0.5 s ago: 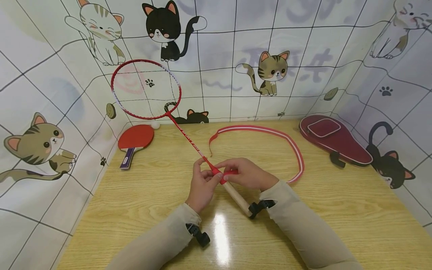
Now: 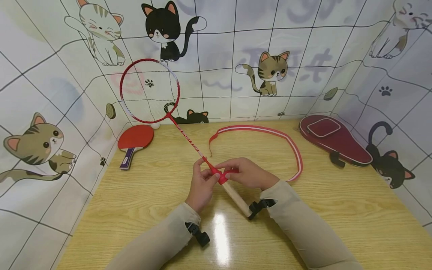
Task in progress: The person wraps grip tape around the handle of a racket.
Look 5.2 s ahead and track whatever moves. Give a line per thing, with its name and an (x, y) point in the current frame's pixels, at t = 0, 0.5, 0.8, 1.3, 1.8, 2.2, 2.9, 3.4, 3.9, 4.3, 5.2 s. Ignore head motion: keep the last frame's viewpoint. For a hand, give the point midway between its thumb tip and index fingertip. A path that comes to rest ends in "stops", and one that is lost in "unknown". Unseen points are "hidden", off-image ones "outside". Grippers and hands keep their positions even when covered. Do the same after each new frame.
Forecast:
red grip tape strip: (288, 138) (288, 138) (287, 137) (285, 137) (284, 138) (284, 138) (283, 138) (283, 138) stops

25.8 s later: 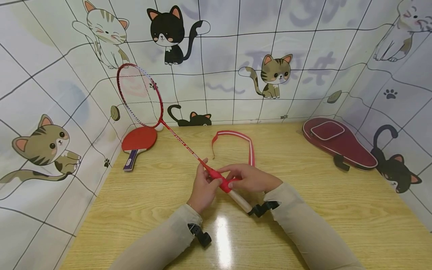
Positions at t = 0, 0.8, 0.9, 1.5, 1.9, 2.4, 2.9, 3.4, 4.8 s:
red grip tape strip: (251, 149) (249, 150) (249, 151) (246, 151) (246, 152) (245, 153) stops

